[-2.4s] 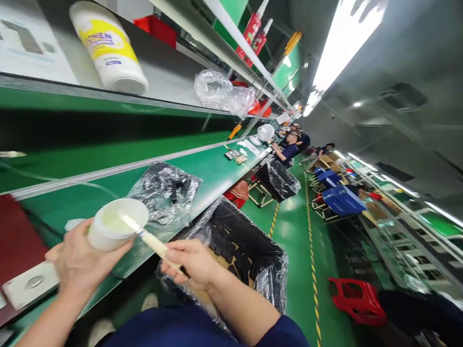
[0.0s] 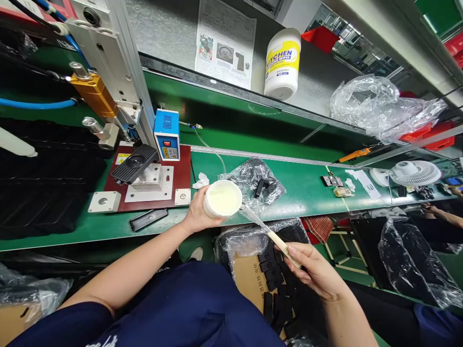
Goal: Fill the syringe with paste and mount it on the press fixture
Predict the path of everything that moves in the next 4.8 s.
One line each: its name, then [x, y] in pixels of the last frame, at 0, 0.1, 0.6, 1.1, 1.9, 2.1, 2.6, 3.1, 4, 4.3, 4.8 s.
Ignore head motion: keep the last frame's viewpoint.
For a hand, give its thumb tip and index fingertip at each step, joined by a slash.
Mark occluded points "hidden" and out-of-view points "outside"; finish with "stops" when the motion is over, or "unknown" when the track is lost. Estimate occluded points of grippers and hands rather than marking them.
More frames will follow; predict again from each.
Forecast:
white cup of paste: [223, 200] [225, 202] [229, 214] [231, 208] [239, 209] stops
cream-handled knife: [272, 235] [280, 234] [280, 234] [269, 230] [264, 216] [252, 208] [241, 203] [234, 216] [241, 211] [236, 217] [234, 226]
crumpled white tissue: [200, 180] [200, 180] [200, 180] [200, 180] [224, 185] [241, 200] [252, 208] [240, 195] [242, 215] [237, 212] [215, 186]
left hand: [223, 216]/[214, 185] [223, 219]/[217, 187] [226, 228]/[223, 202] [228, 222]/[224, 199] [227, 180]/[224, 179] [241, 188]/[238, 196] [251, 208]/[248, 210] [240, 190]/[239, 192] [235, 203]/[242, 206] [242, 204]/[239, 203] [219, 183]/[216, 180]
right hand: [287, 248]/[276, 251] [289, 243]/[278, 247] [290, 246]/[281, 247] [277, 242]/[271, 245] [268, 227]/[259, 225] [257, 219]/[248, 218] [244, 219]/[238, 227] [238, 231]/[231, 235] [241, 229]/[244, 215] [235, 232]/[241, 215] [238, 243]/[246, 223]

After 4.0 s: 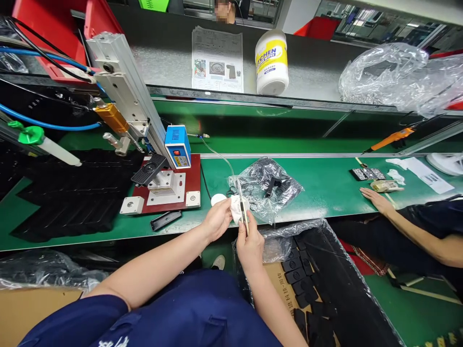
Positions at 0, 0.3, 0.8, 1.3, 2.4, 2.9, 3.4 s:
cream-handled knife: [242, 206] [238, 212] [236, 222] hidden [230, 185] [220, 162] [214, 173]
crumpled white tissue: [238, 207] [234, 205] [215, 183] [231, 220] [230, 213] [254, 215] [251, 219]
left hand: [234, 198]/[241, 200] [241, 198]/[239, 199] [220, 181]/[217, 179] [239, 214]/[245, 213] [211, 176]/[241, 180] [218, 162]/[237, 171] [227, 168]/[228, 173]
right hand: [242, 224]/[247, 211] [237, 227]/[243, 211] [239, 237]/[250, 219] unknown

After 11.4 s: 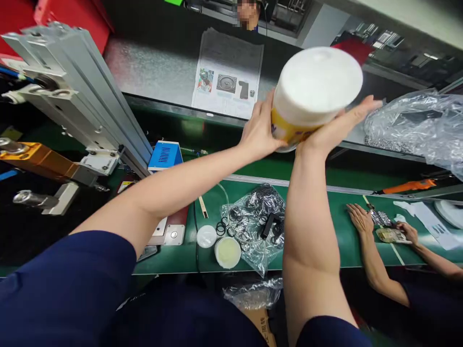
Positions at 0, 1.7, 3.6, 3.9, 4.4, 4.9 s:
white and yellow wipes canister: [307, 104] [247, 185] [197, 273] [174, 295] [142, 319] [150, 297]
white canister lid: [320, 81] [247, 182] [230, 282] [214, 301] [193, 324] [247, 306]
left hand: [290, 133]/[274, 90] [245, 193]/[264, 172] [192, 287]/[223, 247] [170, 316]/[195, 278] outside/[175, 301] [136, 321]/[182, 279]

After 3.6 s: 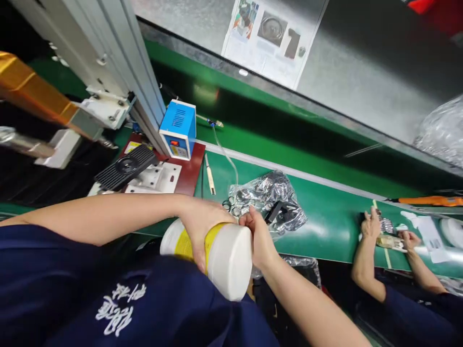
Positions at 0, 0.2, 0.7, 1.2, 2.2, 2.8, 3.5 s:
white and yellow wipes canister: [206, 251] [184, 265] [156, 281] [160, 261] [211, 223] [257, 167] [249, 166]
white canister lid: [236, 262] [221, 274] [204, 290] [254, 284] [260, 204] stops
left hand: [204, 267]/[237, 231] [179, 289]/[203, 255] [149, 318]/[183, 273] [145, 286]/[191, 252] [207, 244]/[239, 192] [253, 179]/[262, 144] [241, 138]/[245, 143]
right hand: [251, 207]/[241, 230] [232, 228]/[222, 246] [185, 254]/[189, 275] [270, 277]/[277, 310] [277, 226]/[258, 205] [297, 152]/[288, 145] [342, 124]/[334, 128]

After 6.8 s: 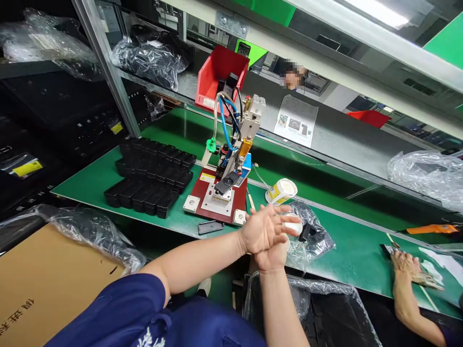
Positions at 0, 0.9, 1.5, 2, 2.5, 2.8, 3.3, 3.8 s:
white wet wipe: hidden [242, 224] [248, 162] [236, 161] [259, 159] [244, 161] [251, 172] [242, 203]
syringe with green cap: [208, 154] [208, 154] [208, 154] [208, 154] [208, 154] [208, 154] [208, 154] [218, 158]
left hand: [274, 208]/[292, 214] [238, 219]/[247, 218] [185, 216]/[187, 215] [180, 221]/[183, 222] [175, 221]/[179, 222] [176, 208]/[180, 208] [194, 170]/[193, 157] [227, 165]/[225, 160]

